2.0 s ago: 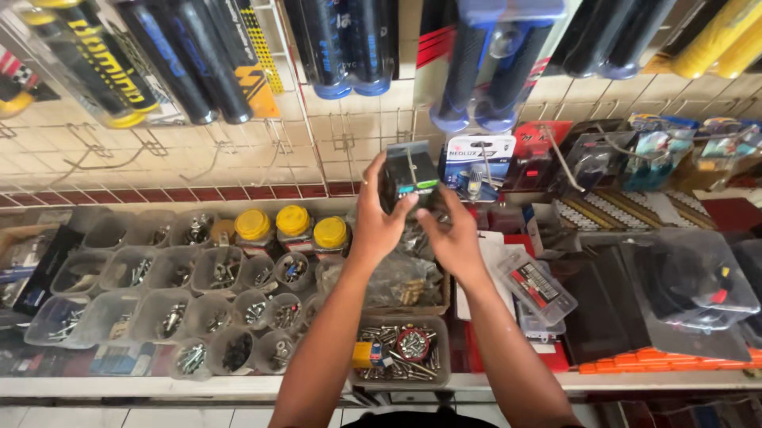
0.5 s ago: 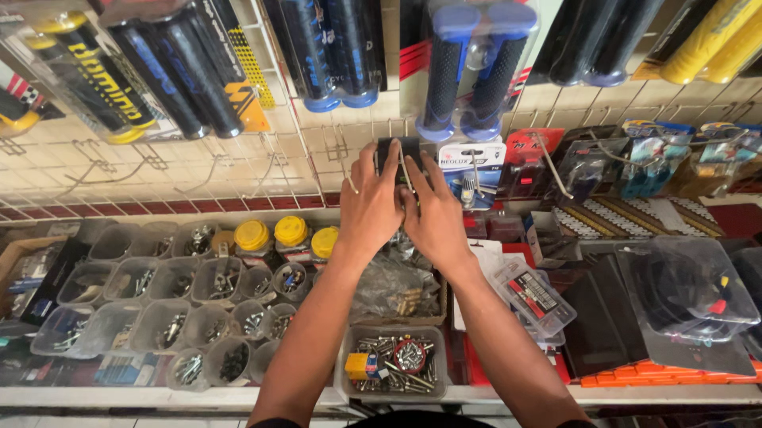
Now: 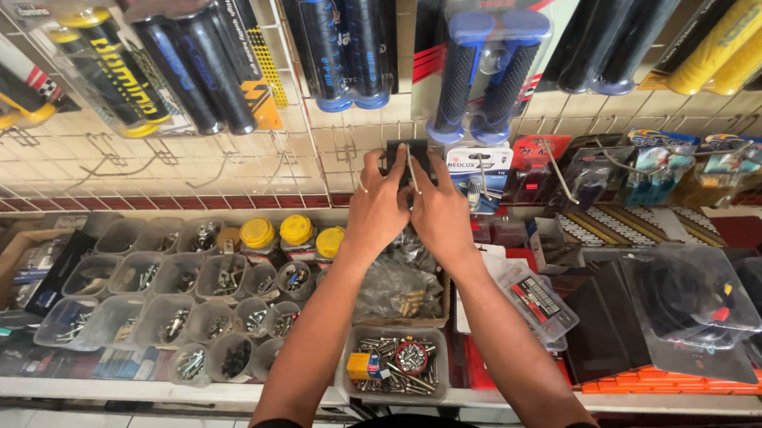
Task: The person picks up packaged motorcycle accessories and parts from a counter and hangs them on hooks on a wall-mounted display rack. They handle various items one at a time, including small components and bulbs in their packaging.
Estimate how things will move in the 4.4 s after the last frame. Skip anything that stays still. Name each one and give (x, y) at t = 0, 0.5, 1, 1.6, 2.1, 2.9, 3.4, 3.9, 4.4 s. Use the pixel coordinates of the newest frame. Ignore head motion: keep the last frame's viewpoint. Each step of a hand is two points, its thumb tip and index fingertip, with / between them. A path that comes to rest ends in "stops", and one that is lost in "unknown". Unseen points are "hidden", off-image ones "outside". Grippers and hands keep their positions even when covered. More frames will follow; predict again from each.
black and green bulb box: (406, 164) (406, 164) (416, 184) (416, 184) (416, 184) hidden hidden hidden hidden
left hand: (408, 191)/(403, 146) (404, 200)/(391, 151) (410, 237)/(382, 190) (416, 318)/(390, 276) outside outside unknown
right hand: (419, 190)/(414, 156) (416, 192)/(413, 160) (432, 237)/(437, 205) (431, 325)/(418, 295) outside outside unknown

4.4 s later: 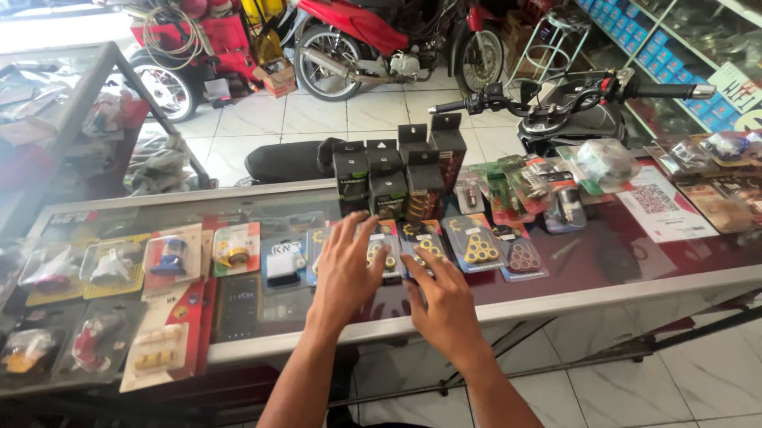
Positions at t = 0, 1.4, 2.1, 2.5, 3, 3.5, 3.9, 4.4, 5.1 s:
black and green bulb box: (351, 180) (350, 189) (350, 193) (346, 206) (359, 208) (386, 251) (442, 291) (589, 426) outside
left hand: (386, 249)/(375, 217) (354, 204)/(333, 171) (355, 209)/(336, 175) (338, 194)/(336, 187) (347, 205)/(340, 183) (370, 243)/(378, 227) (430, 290)/(431, 265) outside/(591, 395) outside
right hand: (409, 283)/(404, 254) (369, 216)/(366, 192) (367, 210)/(367, 188) (350, 212)/(350, 180) (344, 227)/(349, 189) (366, 270)/(378, 231) (419, 311)/(442, 277) outside/(612, 419) outside

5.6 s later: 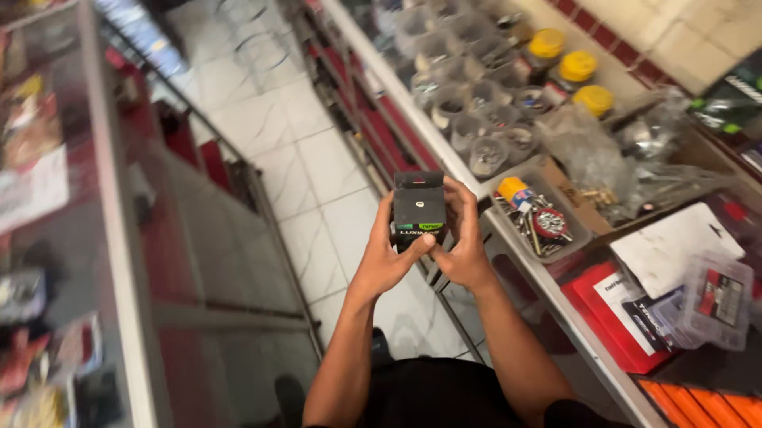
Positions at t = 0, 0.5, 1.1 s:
black and green bulb box: (419, 209) (453, 166) (533, 169)
left hand: (434, 238)/(409, 187) (456, 188)/(446, 138) (526, 187)/(540, 144)
right hand: (419, 236)/(448, 179) (440, 193)/(491, 144) (500, 193)/(577, 162)

